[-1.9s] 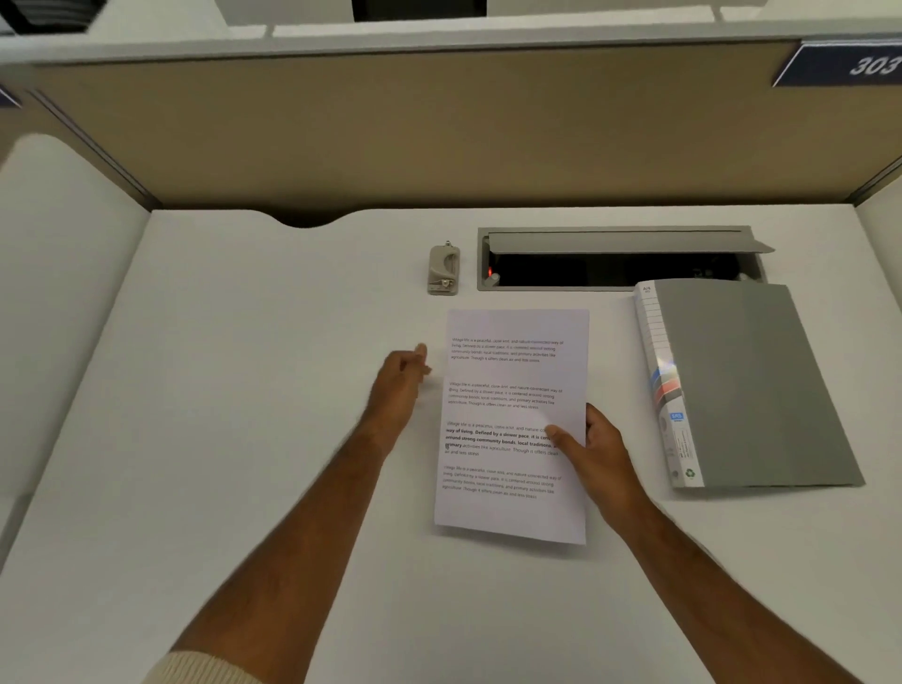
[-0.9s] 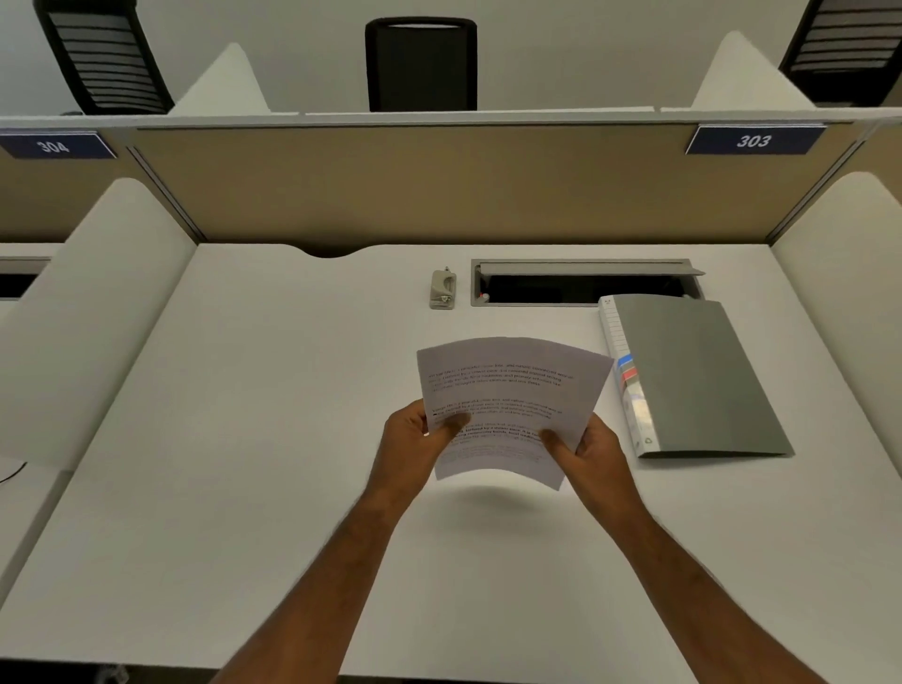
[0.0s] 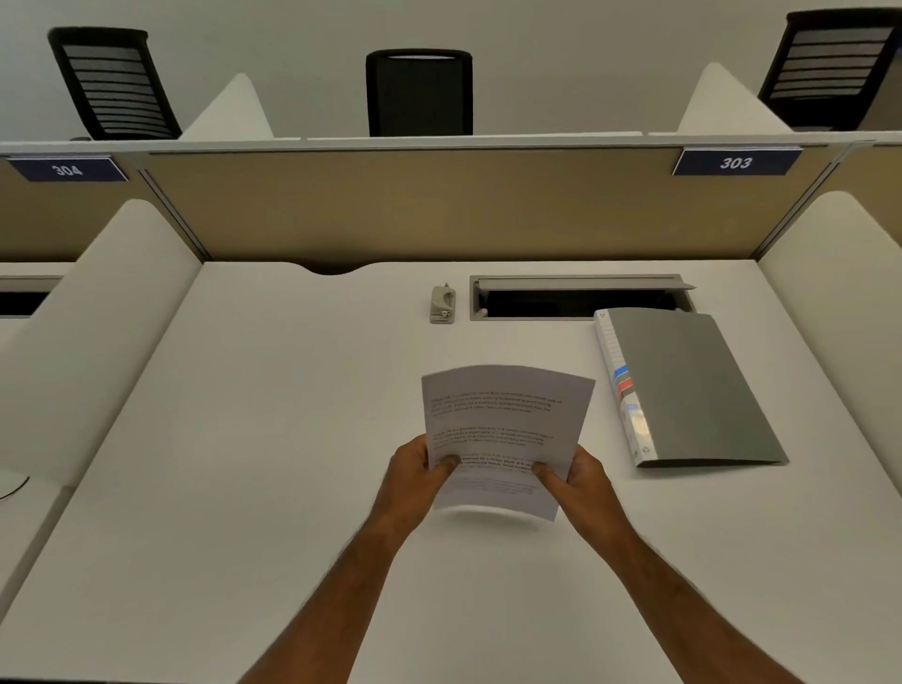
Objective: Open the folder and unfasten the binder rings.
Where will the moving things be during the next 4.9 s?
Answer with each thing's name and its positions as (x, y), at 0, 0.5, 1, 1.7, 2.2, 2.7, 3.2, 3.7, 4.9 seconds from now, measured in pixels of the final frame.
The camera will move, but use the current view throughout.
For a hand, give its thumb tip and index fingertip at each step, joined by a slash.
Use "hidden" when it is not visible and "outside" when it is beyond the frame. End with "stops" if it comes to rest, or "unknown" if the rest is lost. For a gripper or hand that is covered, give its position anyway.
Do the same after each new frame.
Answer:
stack of punched printed papers: (502, 439) (449, 446) (371, 450) (295, 447) (282, 462) stops
left hand: (455, 455)/(459, 438) (403, 456)/(400, 444) (329, 454)/(325, 441) (258, 452)/(254, 438) (246, 465)/(237, 451) (254, 466)/(235, 453) (380, 457)/(365, 424) (486, 453)/(474, 412) (544, 494)/(534, 450)
right hand: (536, 463)/(537, 440) (480, 463)/(487, 441) (411, 468)/(419, 452) (329, 486)/(332, 456) (316, 491)/(320, 470) (360, 484)/(377, 446) (438, 465)/(459, 427) (545, 477)/(568, 444) (692, 435)/(698, 432)

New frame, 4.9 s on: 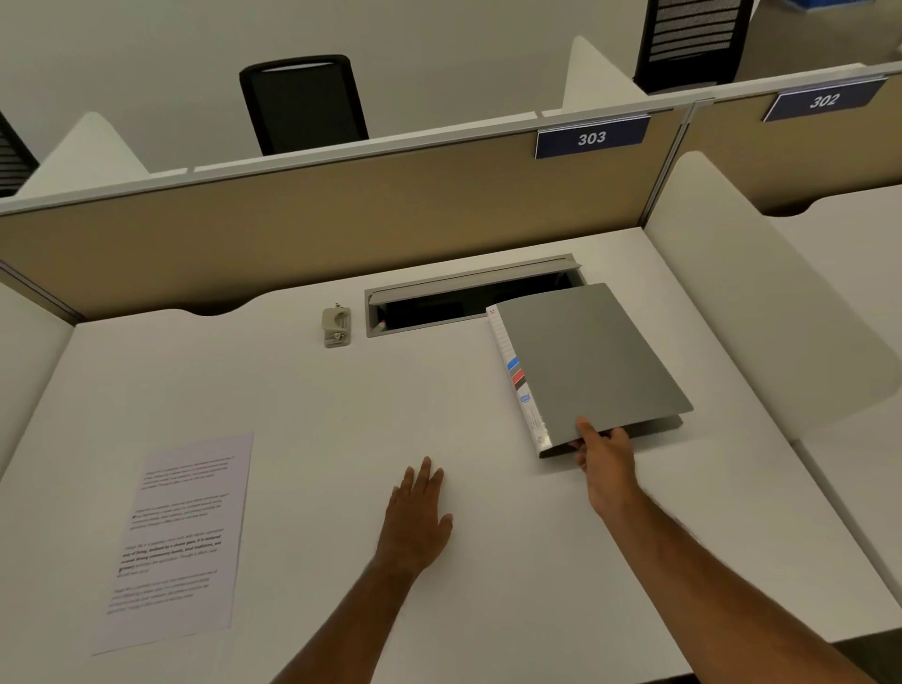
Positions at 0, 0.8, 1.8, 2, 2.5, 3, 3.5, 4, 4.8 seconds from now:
grey ring binder folder: (588, 365) (539, 400) (446, 466) (433, 471) stops
left hand: (447, 509)/(435, 464) (432, 493)/(415, 462) (301, 434)/(347, 426) (284, 443)/(315, 435) (265, 478)/(264, 458) (312, 512)/(287, 460) (428, 504)/(421, 474) (451, 498)/(447, 478) (455, 500)/(448, 488)
right hand: (579, 420)/(588, 415) (498, 480)/(511, 479) (387, 576)/(404, 558) (377, 589)/(394, 563) (437, 527)/(448, 525) (464, 512)/(466, 499) (458, 512)/(449, 476) (468, 511)/(454, 482) (469, 508)/(459, 484)

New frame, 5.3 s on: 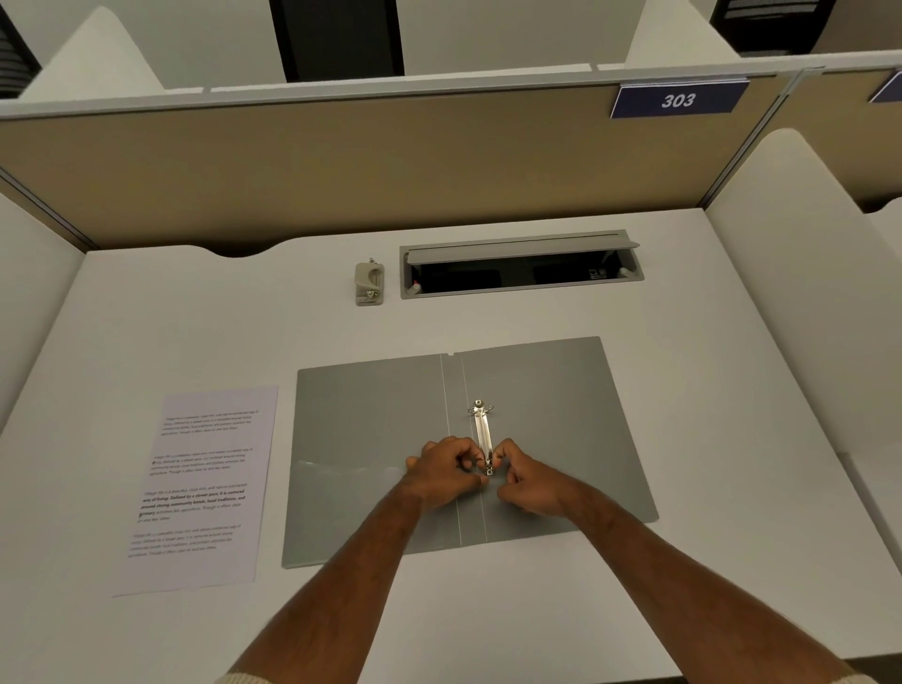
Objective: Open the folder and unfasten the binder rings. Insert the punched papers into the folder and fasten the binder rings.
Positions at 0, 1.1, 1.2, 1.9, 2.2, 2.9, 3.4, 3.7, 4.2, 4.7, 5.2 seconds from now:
stack of punched printed papers: (202, 484) (202, 484) (202, 484) (211, 488) (211, 485) (211, 476) (187, 407) (265, 403) (427, 429) (509, 447) (547, 440)
left hand: (490, 482)/(483, 467) (303, 472)/(287, 449) (269, 482)/(251, 463) (189, 538)/(117, 537) (189, 536)/(123, 538) (184, 532)/(164, 513) (206, 463)/(181, 433) (283, 459)/(263, 414) (418, 487)/(407, 443) (483, 480)/(466, 460) (490, 487)/(474, 450)
right hand: (503, 490)/(495, 468) (404, 493)/(411, 459) (379, 500)/(390, 457) (313, 539)/(325, 476) (316, 537)/(332, 475) (326, 527)/(342, 475) (318, 495)/(327, 458) (346, 442)/(346, 434) (459, 422)/(459, 418) (538, 422)/(548, 404) (560, 424)/(572, 401)

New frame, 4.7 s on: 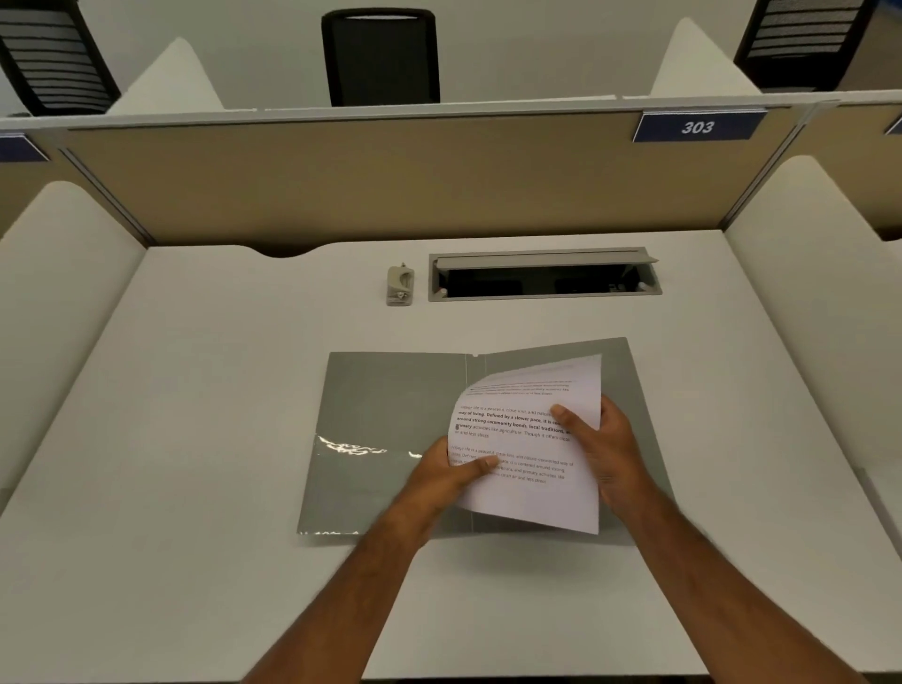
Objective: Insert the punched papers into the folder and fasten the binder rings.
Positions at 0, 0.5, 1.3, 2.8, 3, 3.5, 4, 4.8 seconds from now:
stack of punched printed papers: (526, 437) (564, 433) (569, 425) (568, 426) (570, 425) (566, 425) (562, 432) (559, 429)
left hand: (501, 461)/(485, 445) (507, 474)/(493, 440) (512, 469)/(506, 436) (506, 409)/(502, 402) (507, 427)/(496, 396) (512, 447)/(503, 400) (500, 457)/(486, 397) (498, 452)/(489, 399)
right hand: (555, 409)/(565, 395) (575, 414)/(588, 395) (582, 406)/(596, 388) (590, 409)/(605, 391) (591, 411)/(606, 394) (593, 417)/(609, 407) (599, 441)/(625, 426) (516, 458)/(518, 404)

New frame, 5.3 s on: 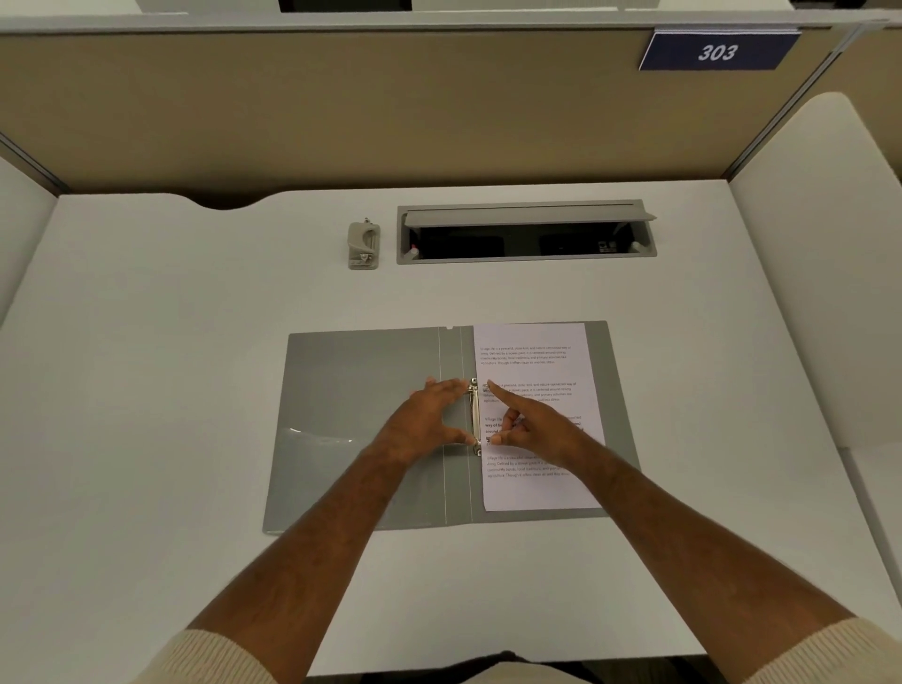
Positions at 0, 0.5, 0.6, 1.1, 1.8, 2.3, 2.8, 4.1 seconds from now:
stack of punched printed papers: (540, 409) (540, 409) (540, 409) (540, 409) (535, 412) (522, 415) (520, 402) (487, 411)
left hand: (472, 441)/(462, 381) (475, 446)/(477, 395) (472, 445)/(474, 395) (481, 462)/(473, 423) (503, 490)/(485, 431) (502, 486)/(488, 431) (498, 433)/(481, 408) (477, 414)/(480, 410)
right hand: (492, 440)/(492, 383) (488, 440)/(491, 385) (488, 446)/(494, 390) (544, 487)/(556, 448) (572, 468)/(598, 460) (544, 453)/(549, 457) (516, 461)/(538, 428) (471, 469)/(507, 405)

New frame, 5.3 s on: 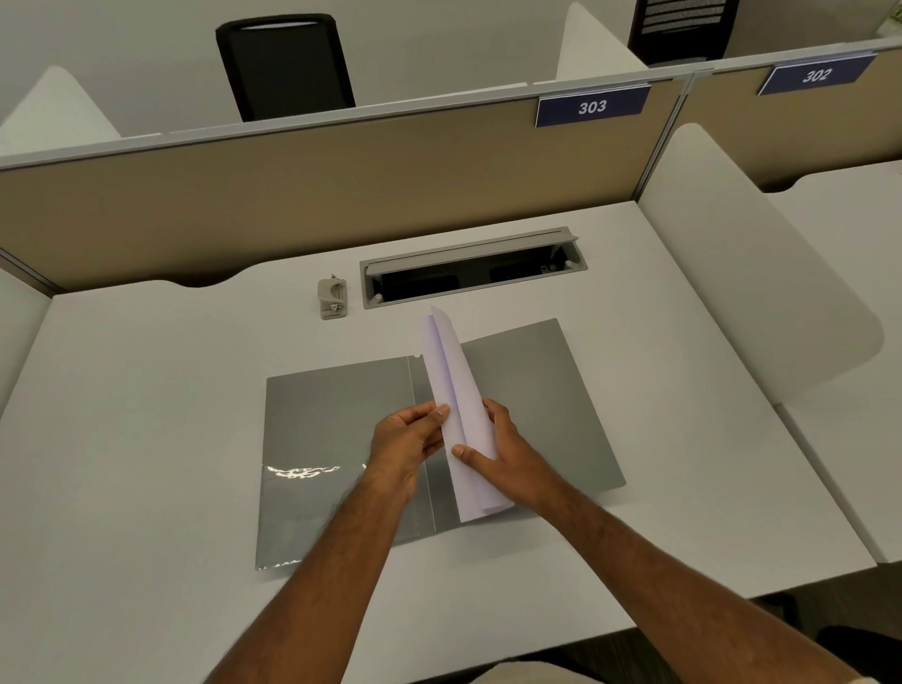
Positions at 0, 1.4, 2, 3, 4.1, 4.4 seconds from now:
stack of punched printed papers: (467, 415) (439, 427) (443, 410) (447, 408) (441, 429) (443, 427)
left hand: (446, 410)/(440, 407) (344, 430)/(327, 425) (456, 410)/(463, 412) (462, 415)/(457, 424) (346, 428)/(336, 444) (367, 435)/(347, 429)

